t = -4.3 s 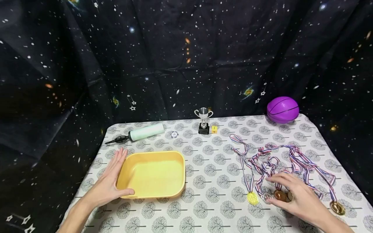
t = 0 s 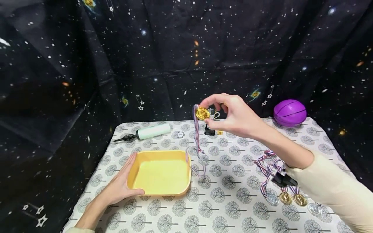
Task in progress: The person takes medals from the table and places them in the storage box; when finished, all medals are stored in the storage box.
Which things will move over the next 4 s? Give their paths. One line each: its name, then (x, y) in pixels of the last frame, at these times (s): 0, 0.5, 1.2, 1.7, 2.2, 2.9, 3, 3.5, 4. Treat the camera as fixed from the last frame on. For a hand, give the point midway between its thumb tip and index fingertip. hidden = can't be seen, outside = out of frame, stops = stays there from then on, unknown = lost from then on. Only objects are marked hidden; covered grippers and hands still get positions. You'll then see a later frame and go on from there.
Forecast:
gold medal with striped ribbon: (202, 114) (166, 101) (145, 137) (147, 163) (145, 177) (141, 184) stops
right hand: (201, 116) (164, 105) (145, 138) (146, 163) (143, 177) (140, 177) (141, 173) (149, 157) (171, 148)

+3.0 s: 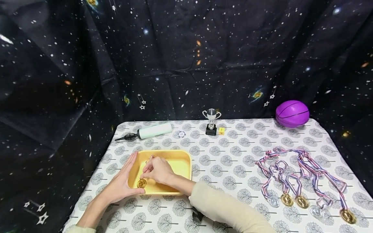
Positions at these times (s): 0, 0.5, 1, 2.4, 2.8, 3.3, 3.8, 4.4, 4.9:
silver medal with striped ribbon: (273, 202) (273, 202) (273, 202) (273, 202) (273, 202) (274, 201) (273, 199) (275, 172) (275, 143)
right hand: (142, 173) (150, 156) (172, 148) (270, 185) (266, 196) (267, 198) (266, 198) (269, 174) (269, 145)

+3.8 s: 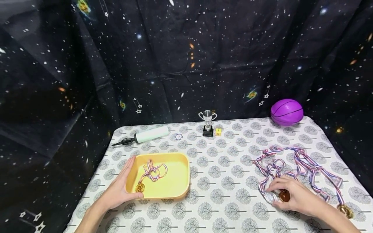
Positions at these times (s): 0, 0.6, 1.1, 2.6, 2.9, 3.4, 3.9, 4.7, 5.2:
silver medal with striped ribbon: (271, 197) (272, 171) (270, 141) (193, 111) (172, 118) (155, 136) (150, 156) (146, 179) (148, 184)
right hand: (264, 197) (266, 173) (264, 144) (191, 113) (171, 121) (154, 138) (149, 156) (147, 180) (148, 185)

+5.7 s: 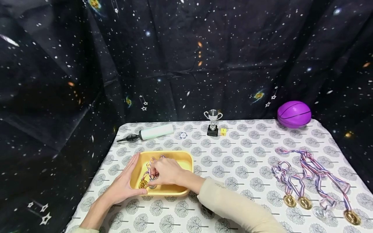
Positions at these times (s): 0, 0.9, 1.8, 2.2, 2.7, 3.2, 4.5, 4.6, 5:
bronze medal with striped ribbon: (290, 201) (290, 201) (290, 201) (290, 201) (290, 201) (290, 201) (291, 172) (291, 168) (288, 148)
right hand: (150, 178) (177, 140) (267, 155) (283, 173) (286, 192) (284, 197) (286, 171) (285, 167) (283, 148)

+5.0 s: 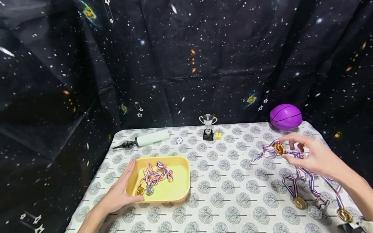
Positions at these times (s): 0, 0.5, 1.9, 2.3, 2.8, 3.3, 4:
bronze medal with striped ribbon: (279, 149) (257, 131) (164, 159) (158, 173) (157, 185) (156, 186) (156, 188)
right hand: (276, 149) (254, 132) (163, 158) (158, 171) (156, 181) (155, 182) (161, 158)

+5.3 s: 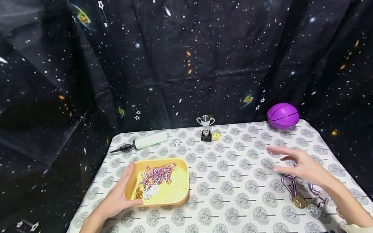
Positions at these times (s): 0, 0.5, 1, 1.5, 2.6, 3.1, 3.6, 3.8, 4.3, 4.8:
bronze medal with striped ribbon: (299, 202) (299, 202) (299, 202) (299, 202) (304, 177) (298, 129) (262, 113) (244, 109) (202, 117) (176, 132)
right hand: (266, 157) (293, 177) (294, 190) (293, 199) (297, 175) (293, 130) (257, 115) (240, 112) (200, 119) (174, 133)

